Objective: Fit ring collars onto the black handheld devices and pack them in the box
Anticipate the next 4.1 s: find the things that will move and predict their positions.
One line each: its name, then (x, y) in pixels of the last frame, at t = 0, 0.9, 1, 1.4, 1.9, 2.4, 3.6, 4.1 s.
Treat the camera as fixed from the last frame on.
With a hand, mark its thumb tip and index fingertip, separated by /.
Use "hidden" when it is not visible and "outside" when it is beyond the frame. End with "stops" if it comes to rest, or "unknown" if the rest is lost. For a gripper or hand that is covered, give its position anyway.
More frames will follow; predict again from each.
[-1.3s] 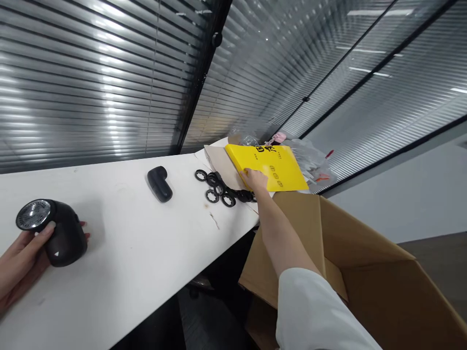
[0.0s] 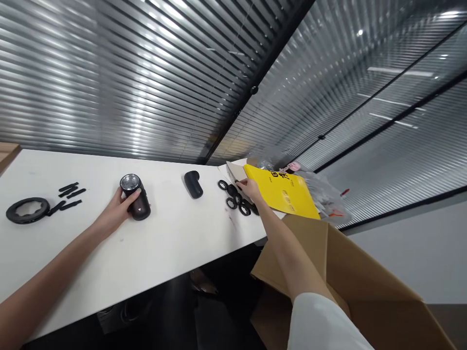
black handheld device: (136, 196) (136, 200) (137, 201) (131, 205) (130, 210) (126, 216) (125, 215) (117, 196)
black ring collar: (238, 185) (141, 182) (144, 183) (148, 193) (145, 195) (143, 200) (137, 199) (132, 181)
left hand: (143, 189)/(136, 185) (134, 182)/(137, 178) (134, 180)/(138, 179) (126, 174)/(144, 199) (136, 181)/(139, 188) (134, 192)/(133, 191) (129, 188)/(130, 190) (118, 178)/(117, 182)
right hand: (237, 183)/(237, 185) (143, 173)/(137, 172) (146, 170)/(134, 180) (138, 177)/(130, 181) (136, 185)/(122, 189) (135, 192)/(122, 196) (137, 187)/(131, 186) (126, 185)/(130, 180)

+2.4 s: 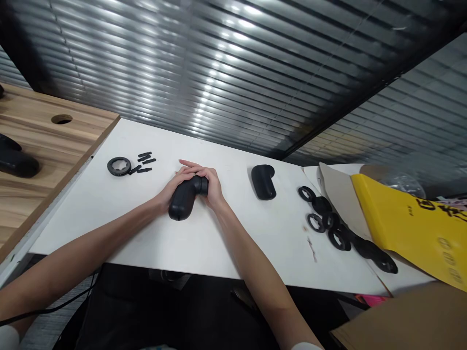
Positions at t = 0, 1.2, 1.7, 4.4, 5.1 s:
black handheld device: (185, 196) (184, 194) (180, 173) outside outside
black ring collar: (204, 185) (198, 182) (197, 161) hidden hidden
left hand: (196, 174)/(195, 173) (193, 169)/(192, 171) (186, 155)/(182, 160) unknown
right hand: (197, 174)/(185, 175) (201, 170)/(194, 167) (191, 164)/(194, 160) outside outside

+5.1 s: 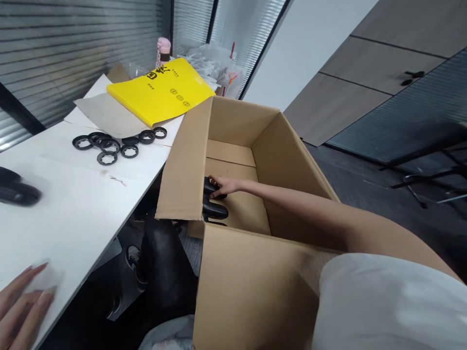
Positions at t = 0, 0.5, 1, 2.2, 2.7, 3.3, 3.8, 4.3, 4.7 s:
black ring collar: (129, 151) (129, 151) (128, 151) outside outside outside outside outside outside
right hand: (210, 198)/(207, 184) (216, 151)/(213, 148) (135, 157)/(135, 158) outside outside outside outside outside outside

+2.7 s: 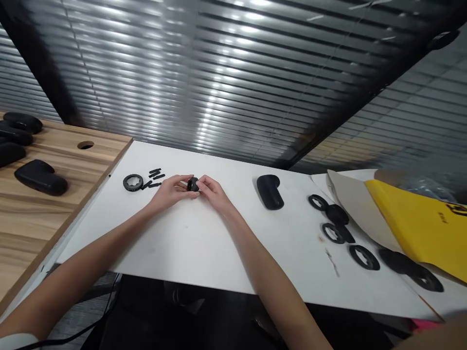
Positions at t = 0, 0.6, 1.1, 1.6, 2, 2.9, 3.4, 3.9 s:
black ring collar: (193, 185) (192, 185) (190, 184) (188, 185) (187, 186) (194, 187) (196, 178) (211, 183)
black handheld device: (41, 178) (41, 178) (41, 178) (41, 178) (41, 178) (44, 180) (109, 181) (198, 190)
left hand: (199, 194)/(195, 178) (198, 197)/(196, 178) (193, 195)/(190, 176) (192, 195)/(190, 176) (192, 198)/(191, 175) (60, 166)/(35, 167) (127, 161)/(120, 158) (201, 172)/(207, 185)
right hand: (197, 182)/(199, 189) (198, 180)/(200, 190) (195, 185)/(198, 193) (193, 186)/(188, 179) (193, 181)/(185, 177) (184, 200)/(186, 180) (195, 186)/(192, 173) (213, 170)/(212, 180)

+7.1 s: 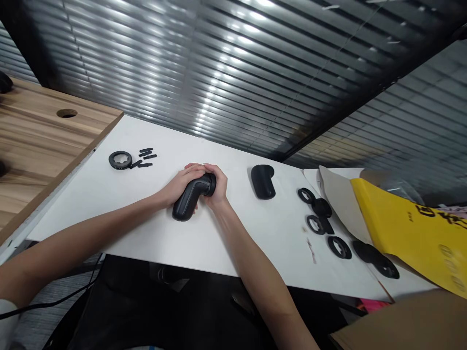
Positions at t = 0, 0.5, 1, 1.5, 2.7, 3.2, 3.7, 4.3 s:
left hand: (205, 170)/(209, 172) (199, 171)/(207, 177) (199, 170)/(205, 182) (202, 168)/(203, 185) (202, 168)/(202, 182) (204, 171)/(200, 173) (200, 171)/(204, 178) (201, 171)/(205, 176)
right hand: (205, 162)/(191, 172) (204, 166)/(192, 173) (201, 167)/(192, 171) (207, 170)/(202, 157) (207, 159)/(189, 171) (206, 165)/(203, 174) unknown

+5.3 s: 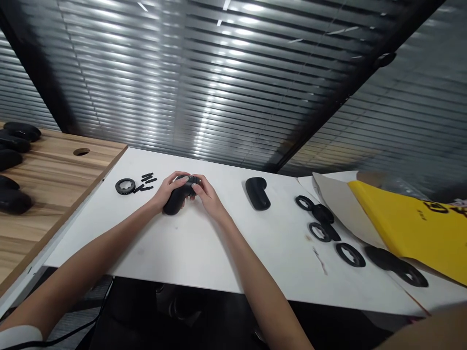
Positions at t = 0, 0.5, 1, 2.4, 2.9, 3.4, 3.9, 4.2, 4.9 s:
black ring collar: (196, 184) (197, 183) (199, 182) (211, 174) (208, 174) (207, 176) (205, 180) (206, 180) (202, 160)
black handheld device: (180, 195) (180, 193) (184, 191) (197, 184) (196, 184) (193, 184) (190, 188) (190, 187) (193, 172)
left hand: (190, 177)/(189, 177) (182, 169)/(190, 181) (183, 170)/(188, 174) (203, 186)/(193, 188) (205, 187)/(194, 186) (201, 183)/(189, 186) (184, 172)/(187, 191) (182, 172)/(186, 190) (196, 184)/(187, 172)
right hand: (192, 182)/(188, 181) (191, 186)/(191, 178) (200, 174)/(194, 180) (215, 167)/(201, 173) (206, 171)/(204, 169) (199, 175)/(205, 174) (192, 181)/(205, 180) (191, 180)/(203, 177) (199, 175)/(202, 164)

